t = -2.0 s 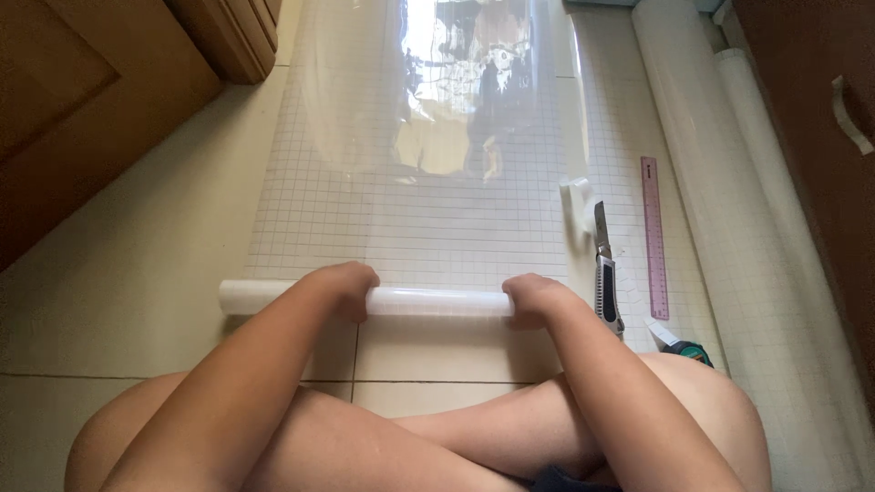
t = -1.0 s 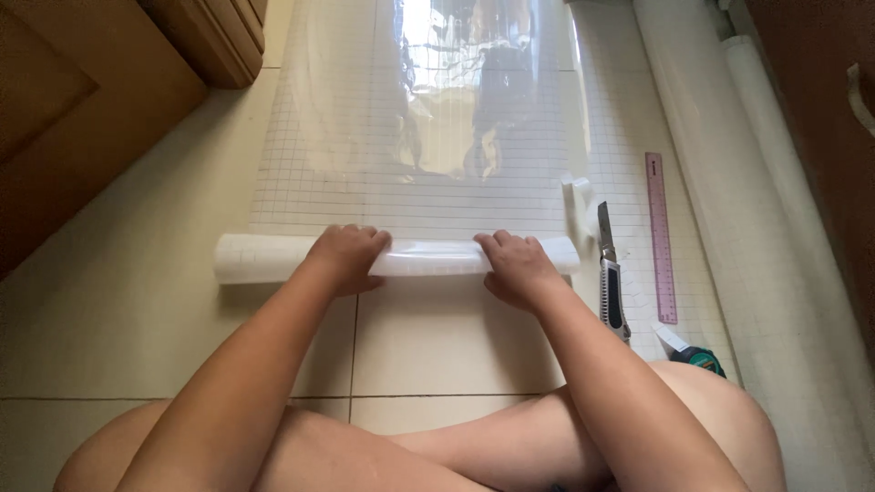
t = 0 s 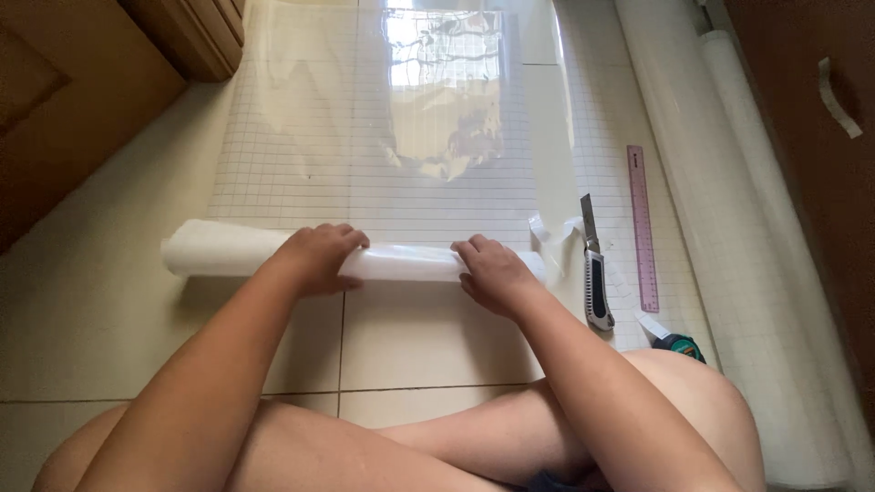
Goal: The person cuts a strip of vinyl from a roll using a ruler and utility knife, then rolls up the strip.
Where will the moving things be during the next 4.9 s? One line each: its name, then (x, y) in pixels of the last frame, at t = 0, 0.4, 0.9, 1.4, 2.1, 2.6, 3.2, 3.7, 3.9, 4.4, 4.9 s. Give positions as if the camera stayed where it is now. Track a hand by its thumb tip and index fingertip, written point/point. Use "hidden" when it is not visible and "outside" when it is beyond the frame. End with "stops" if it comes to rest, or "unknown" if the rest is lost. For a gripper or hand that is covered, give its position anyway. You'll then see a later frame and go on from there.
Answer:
gridded clear vinyl sheet, partly rolled: (372, 261) (362, 302) (365, 275) (338, 321) (357, 333) (306, 345) (297, 345) (290, 349) (292, 340) (292, 345) (295, 339)
left hand: (356, 285)/(362, 249) (349, 308)/(345, 299) (367, 277)/(369, 236) (331, 337)/(330, 322) (436, 314)/(429, 285) (501, 314)/(513, 272) (482, 287)/(477, 274) (419, 256)/(392, 230) (431, 274)/(397, 222) (455, 294)/(423, 228) (454, 291)/(426, 227)
right hand: (467, 276)/(460, 250) (468, 314)/(456, 279) (499, 273)/(497, 253) (487, 279)/(488, 262) (519, 290)/(512, 294) (586, 254)/(582, 238) (591, 274)/(615, 284) (588, 240)/(607, 253) (584, 249)/(613, 253) (535, 264)/(515, 251) (536, 264)/(522, 244)

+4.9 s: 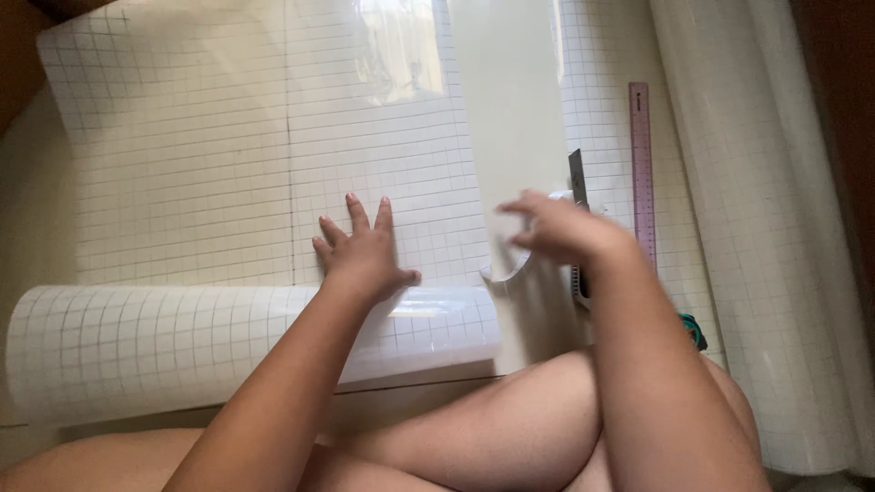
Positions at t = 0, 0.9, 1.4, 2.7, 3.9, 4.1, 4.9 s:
pink plastic ruler: (643, 184) (638, 185) (636, 185) (433, 191) (450, 186) stops
silver and black utility knife: (580, 200) (580, 200) (580, 200) (580, 200) (527, 229) (533, 230) (524, 232)
left hand: (418, 280)/(382, 204) (412, 237)/(381, 200) (409, 238)/(380, 205) (448, 248)/(427, 188) (462, 265)/(453, 197) stops
right hand: (513, 242)/(498, 216) (631, 225)/(660, 228) (629, 225)/(660, 226) (585, 229)/(640, 202) (536, 240)/(538, 226) (542, 238)/(542, 227) (532, 244)/(531, 233)

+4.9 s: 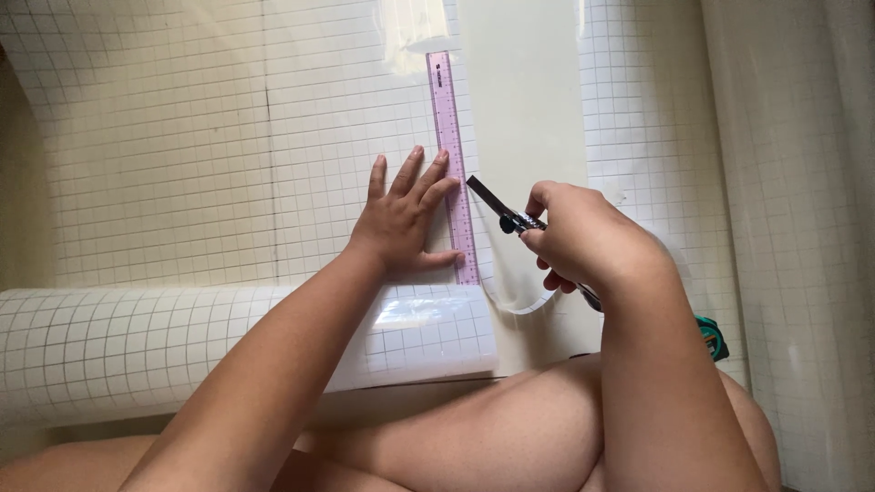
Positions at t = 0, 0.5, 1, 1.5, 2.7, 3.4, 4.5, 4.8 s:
right hand: (535, 242)/(536, 226) (535, 239)/(534, 225) (534, 240)/(535, 225) (529, 230)/(531, 220) (520, 230)/(526, 212) (522, 233)/(528, 217) (519, 227)/(522, 212) (523, 225)/(524, 212)

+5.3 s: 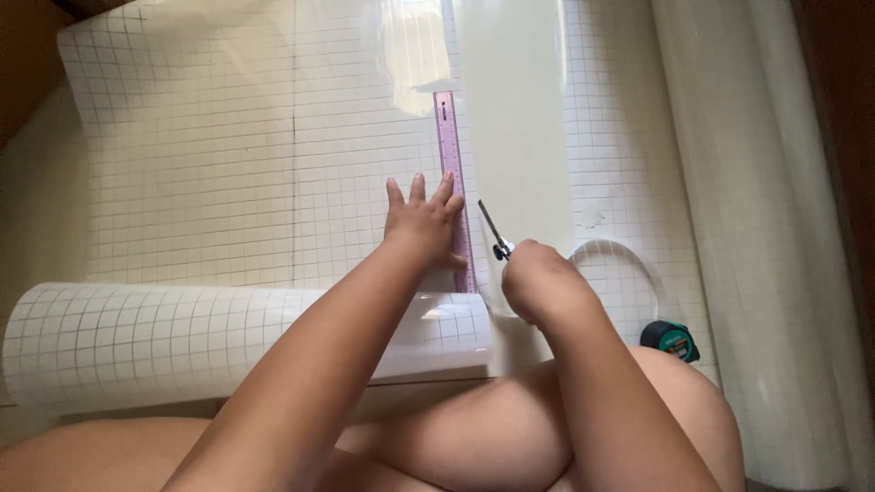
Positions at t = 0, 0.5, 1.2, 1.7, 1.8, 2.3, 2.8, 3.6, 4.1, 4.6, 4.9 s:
silver and black utility knife: (505, 251) (490, 259) (479, 266) (500, 305) (500, 310) (499, 322) (481, 259) (477, 264) (496, 314) (501, 317) (524, 299)
left hand: (467, 272)/(455, 207) (462, 281)/(459, 211) (453, 273)/(460, 205) (458, 275)/(459, 204) (459, 276)/(459, 203) (460, 281)/(460, 205) (457, 283)/(459, 204) (456, 281)/(459, 205) (456, 281)/(458, 204) (458, 286)/(459, 207) (459, 290)/(458, 210)
right hand: (509, 285)/(525, 285) (498, 276)/(514, 278) (497, 318)/(501, 302) (530, 373)/(532, 346) (534, 384)/(536, 354) (528, 375)/(533, 377) (495, 290)/(499, 297) (501, 326)/(497, 309) (526, 345)/(525, 361) (527, 334)/(530, 359) (540, 319)/(557, 345)

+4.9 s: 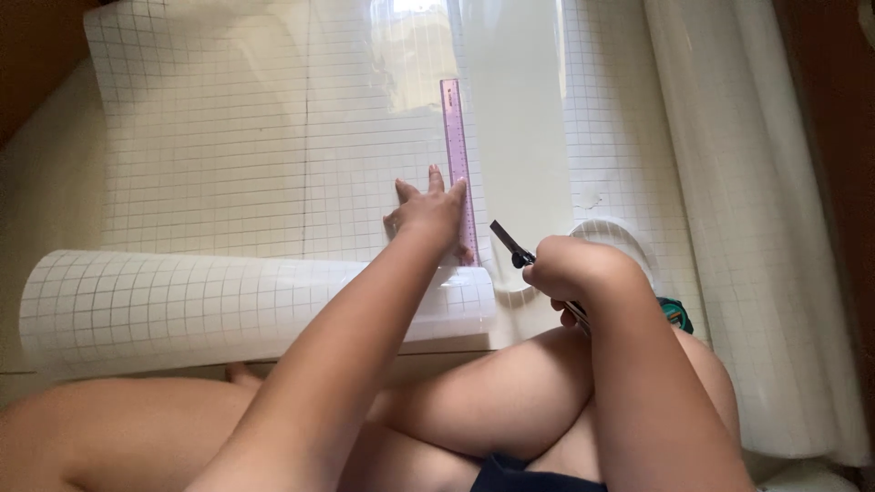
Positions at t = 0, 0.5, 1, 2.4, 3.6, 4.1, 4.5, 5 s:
silver and black utility knife: (526, 261) (520, 233) (510, 238) (489, 225) (503, 235) (483, 229) (490, 269) (499, 292)
right hand: (541, 278)/(557, 304) (526, 250)/(542, 272) (519, 257)/(534, 278) (510, 257)/(510, 262) (520, 266)/(525, 277) (502, 278)/(499, 268) (525, 329)/(521, 314) (535, 345)/(536, 329)

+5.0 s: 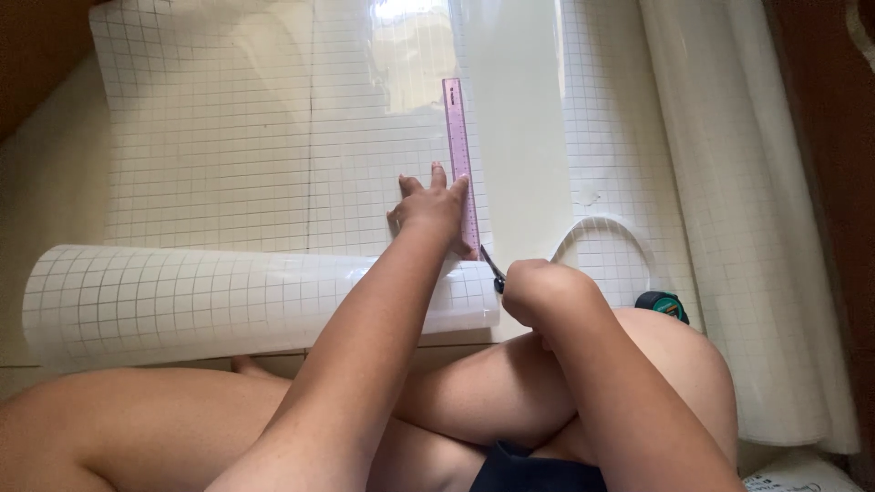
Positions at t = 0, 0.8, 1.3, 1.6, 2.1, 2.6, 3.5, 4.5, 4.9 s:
silver and black utility knife: (502, 284) (490, 222) (507, 272) (506, 280) (496, 223) (488, 233) (513, 263) (498, 253) (516, 245)
right hand: (538, 335)/(538, 320) (504, 252)/(508, 256) (535, 322)/(532, 301) (533, 329)/(542, 313) (512, 251)/(514, 259) (512, 270)/(509, 260) (527, 293)/(537, 300) (524, 293)/(523, 296) (523, 264)/(539, 284)

